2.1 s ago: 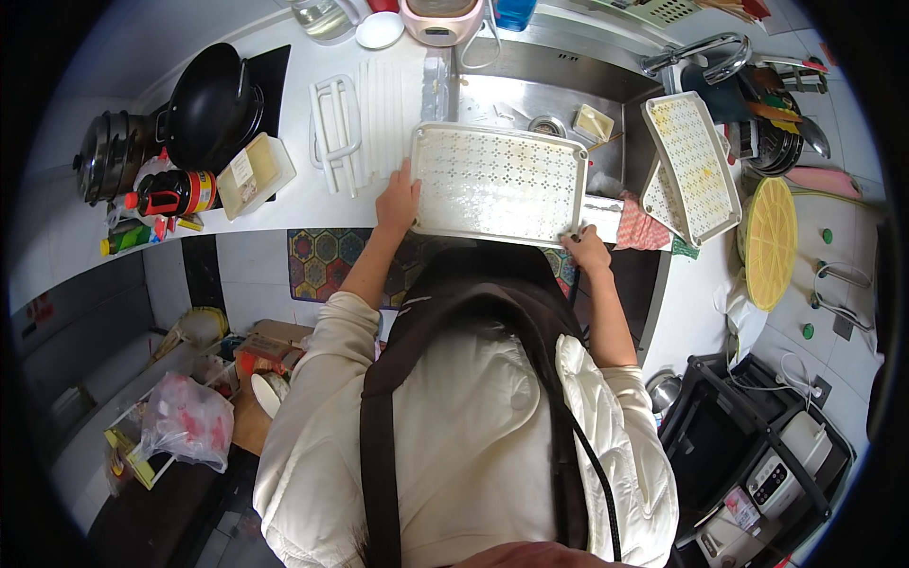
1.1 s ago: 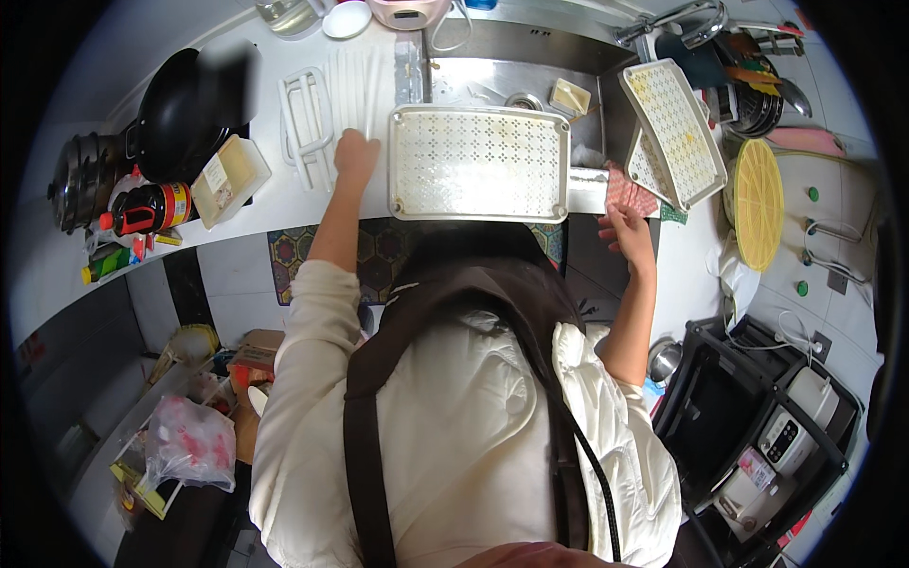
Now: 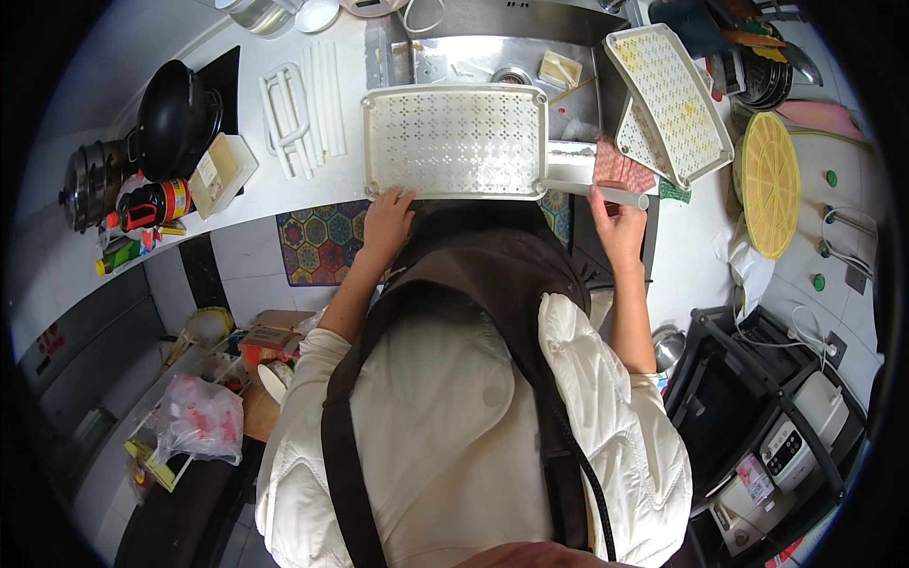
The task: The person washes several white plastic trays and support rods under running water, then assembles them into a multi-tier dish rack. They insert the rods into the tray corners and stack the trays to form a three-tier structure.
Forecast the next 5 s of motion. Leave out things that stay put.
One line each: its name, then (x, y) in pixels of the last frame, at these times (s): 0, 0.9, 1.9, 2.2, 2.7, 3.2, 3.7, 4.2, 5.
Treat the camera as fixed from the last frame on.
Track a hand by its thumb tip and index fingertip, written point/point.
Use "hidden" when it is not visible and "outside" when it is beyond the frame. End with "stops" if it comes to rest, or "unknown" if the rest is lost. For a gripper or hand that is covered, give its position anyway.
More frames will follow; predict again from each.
white perforated tray: (454, 142) (457, 145) (452, 142) (436, 142) stops
white support rod: (596, 192) (574, 201) stops
white support rod: (337, 97) (337, 97) (337, 97) (337, 97) (331, 86) (452, 149) (363, 75) (343, 69) (334, 69)
left hand: (412, 213)/(412, 193) (416, 208)/(417, 198) (423, 201)/(419, 192) (354, 155)/(345, 147) (356, 129)/(351, 130) (416, 183)/(410, 165) (408, 202)/(393, 188) (409, 206)/(393, 194) (409, 202)/(391, 183)
right hand: (594, 190)/(598, 189) (576, 209)/(581, 199) (567, 205)/(583, 187) (564, 200)/(576, 187) (577, 243)/(585, 243) (440, 142)/(449, 138) (362, 76)/(379, 72) (347, 80)/(365, 79) (343, 89)/(358, 76)

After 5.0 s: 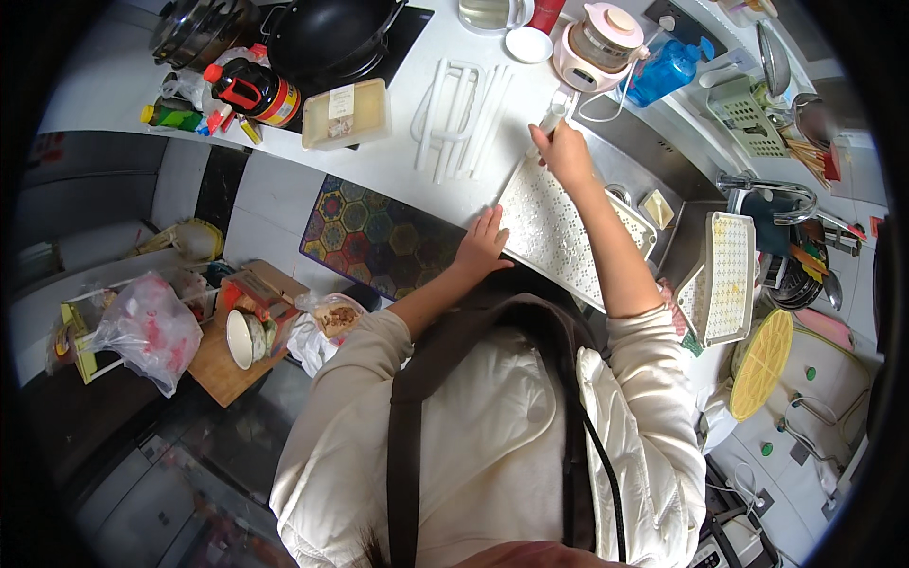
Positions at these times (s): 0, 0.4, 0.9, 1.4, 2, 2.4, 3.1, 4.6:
white perforated tray: (564, 230) (568, 228) (568, 228) (568, 228) (572, 231) (572, 228) (574, 227) (625, 270)
white support rod: (491, 122) (489, 115) (495, 156) (537, 238) (510, 242) (514, 236) (497, 238) (490, 240)
white support rod: hidden hidden hidden (495, 129) (495, 129) (495, 129) (495, 129) (734, 274)
left hand: (507, 257)/(504, 232) (476, 166)/(463, 160) (485, 210)/(482, 198) (476, 252)/(468, 224) (496, 248)/(491, 228) (498, 249)/(491, 227) (493, 248)/(487, 231) (626, 255)/(650, 231)
right hand: (531, 133)/(545, 131) (556, 219)/(557, 211) (558, 225)/(565, 205) (532, 232)/(540, 232) (503, 240)/(515, 240) (505, 236)/(516, 235) (490, 247)/(495, 236) (746, 286)/(745, 263)

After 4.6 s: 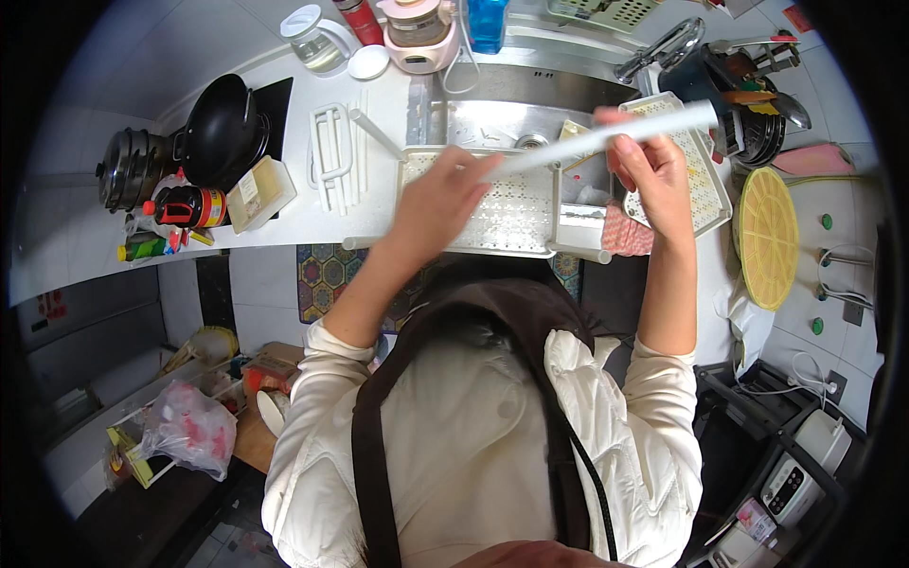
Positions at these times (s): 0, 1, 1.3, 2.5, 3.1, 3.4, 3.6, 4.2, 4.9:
white perforated tray: (486, 206) (480, 200) (479, 199) (475, 255) stops
yellow-stained white perforated tray: (689, 168) (689, 168) (689, 168) (678, 159) (668, 170) (635, 132) (642, 122) (450, 173) (467, 165)
white support rod: (596, 139) (572, 136) (578, 133) (582, 151) (582, 151) (582, 151) (582, 151) hidden hidden
right hand: (617, 141)/(605, 120) (563, 140)/(576, 137) (562, 140)/(578, 143) (672, 220)/(677, 215) (706, 225)/(699, 227) (685, 166)/(681, 173) (695, 163)/(691, 173) (532, 263)/(544, 262) (554, 259)/(561, 255)

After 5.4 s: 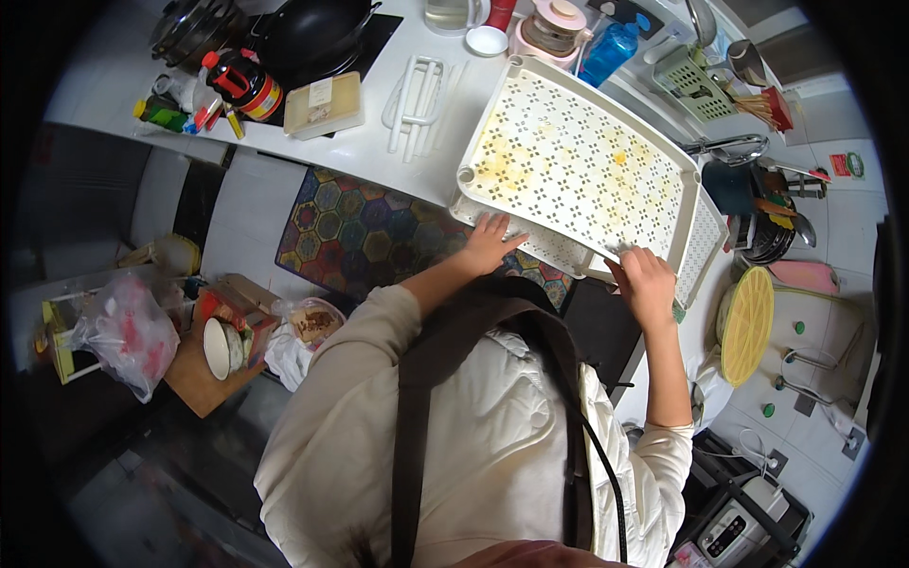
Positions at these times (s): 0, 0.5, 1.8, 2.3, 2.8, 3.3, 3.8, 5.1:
yellow-stained white perforated tray: (579, 163) (595, 171) (596, 184) (591, 181) (572, 174) (570, 177) (567, 181) (570, 185)
left hand: (504, 263)/(529, 236) (512, 108)/(496, 72) (492, 110)/(482, 69) (498, 82)/(466, 48) (505, 44)/(495, 56) (507, 47)/(492, 69) (503, 50)/(505, 64) (518, 56)/(497, 84)
right hand: (616, 267)/(628, 265) (623, 264)/(631, 257) (662, 257)/(645, 259) (690, 232)/(676, 224) (674, 173)/(663, 172) (676, 177)/(663, 167) (672, 177)/(660, 173) (686, 167)/(671, 171)

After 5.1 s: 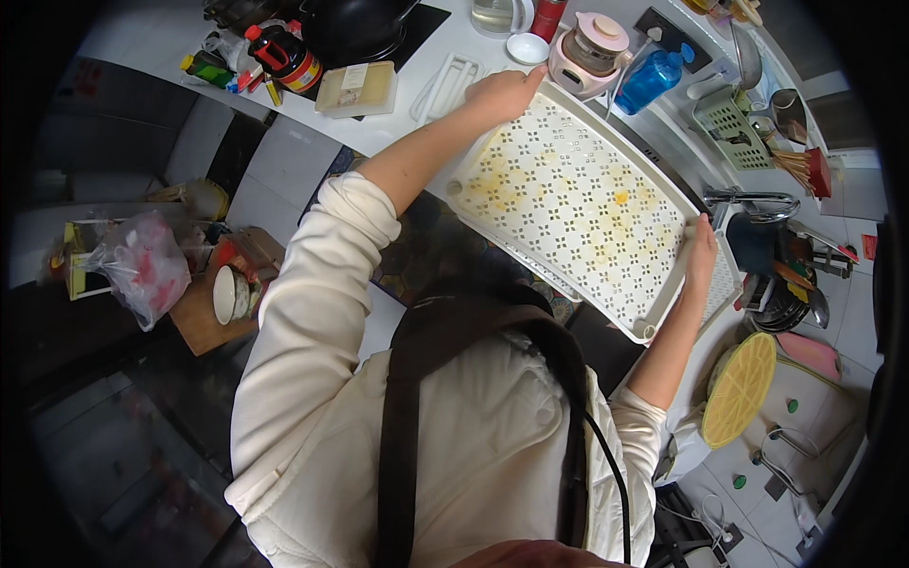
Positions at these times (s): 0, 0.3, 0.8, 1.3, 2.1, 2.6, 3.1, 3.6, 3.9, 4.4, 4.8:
clean white perforated tray: (721, 281) (721, 281) (721, 281) (721, 281) (691, 286) (702, 314) (754, 287) (679, 155) (629, 135) (608, 185) (595, 194)
left hand: (543, 71)/(522, 95) (538, 61)/(520, 79) (502, 130)/(494, 115) (508, 132)/(494, 111) (365, 132)/(366, 122) (355, 164)/(355, 151) (587, 333)/(629, 255) (577, 160)/(570, 118) (529, 9)/(542, 20) (543, 54)/(551, 64) (533, 77)/(537, 64)
right hand: (705, 214)/(690, 215) (706, 213)/(692, 216) (671, 270)/(694, 267) (675, 269)/(692, 266) (668, 325)/(658, 323) (687, 373)/(679, 368) (696, 383)/(701, 369) (600, 301)/(596, 289) (744, 309)/(745, 297) (690, 313)/(694, 304) (674, 317)/(686, 308)

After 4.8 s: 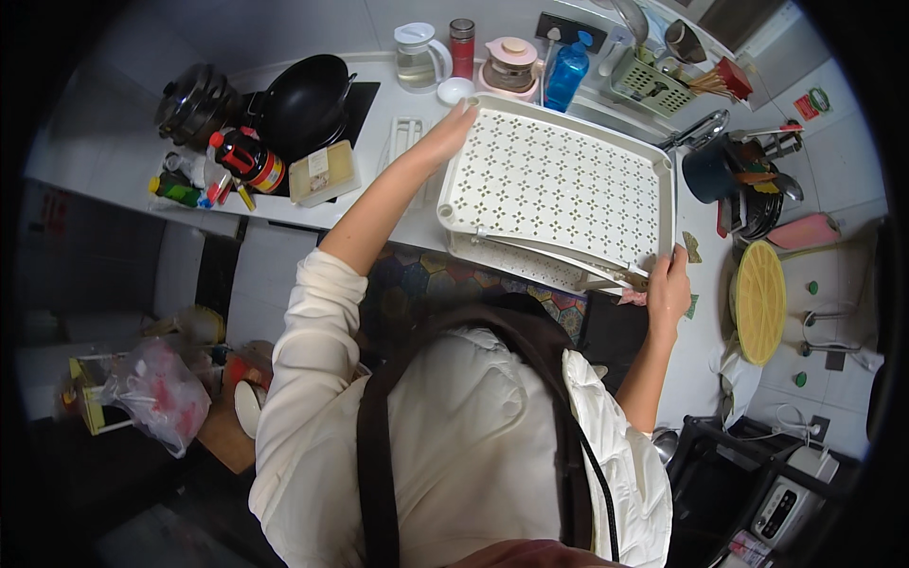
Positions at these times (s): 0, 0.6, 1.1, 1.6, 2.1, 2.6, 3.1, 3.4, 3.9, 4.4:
clean white perforated tray: (558, 187) (557, 185) (641, 162) (704, 266) (682, 288) (670, 281) (678, 257) stops
white support rod: hidden hidden hidden (434, 146) (433, 150) (389, 138) (620, 117) (688, 204) (718, 267) (708, 263)
white support rod: hidden hidden hidden (420, 148) (419, 155) (384, 143) (596, 112) (661, 183) (348, 125) (347, 148)
left hand: (471, 110)/(470, 99) (479, 100)/(477, 102) (432, 80)/(439, 85) (425, 190)/(421, 184) (427, 195)/(420, 193) (404, 193)/(377, 171) (535, 187)/(557, 141) (591, 212)/(609, 166) (421, 151)/(414, 131) (422, 189)/(417, 166)
right hand: (667, 256)/(674, 246) (669, 260)/(673, 250) (709, 267)/(704, 261) (683, 344)/(679, 346) (678, 353)/(672, 358) (668, 341)/(669, 352) (713, 254)/(717, 238) (705, 201)/(700, 198) (704, 261)/(711, 262) (692, 258)/(699, 260)

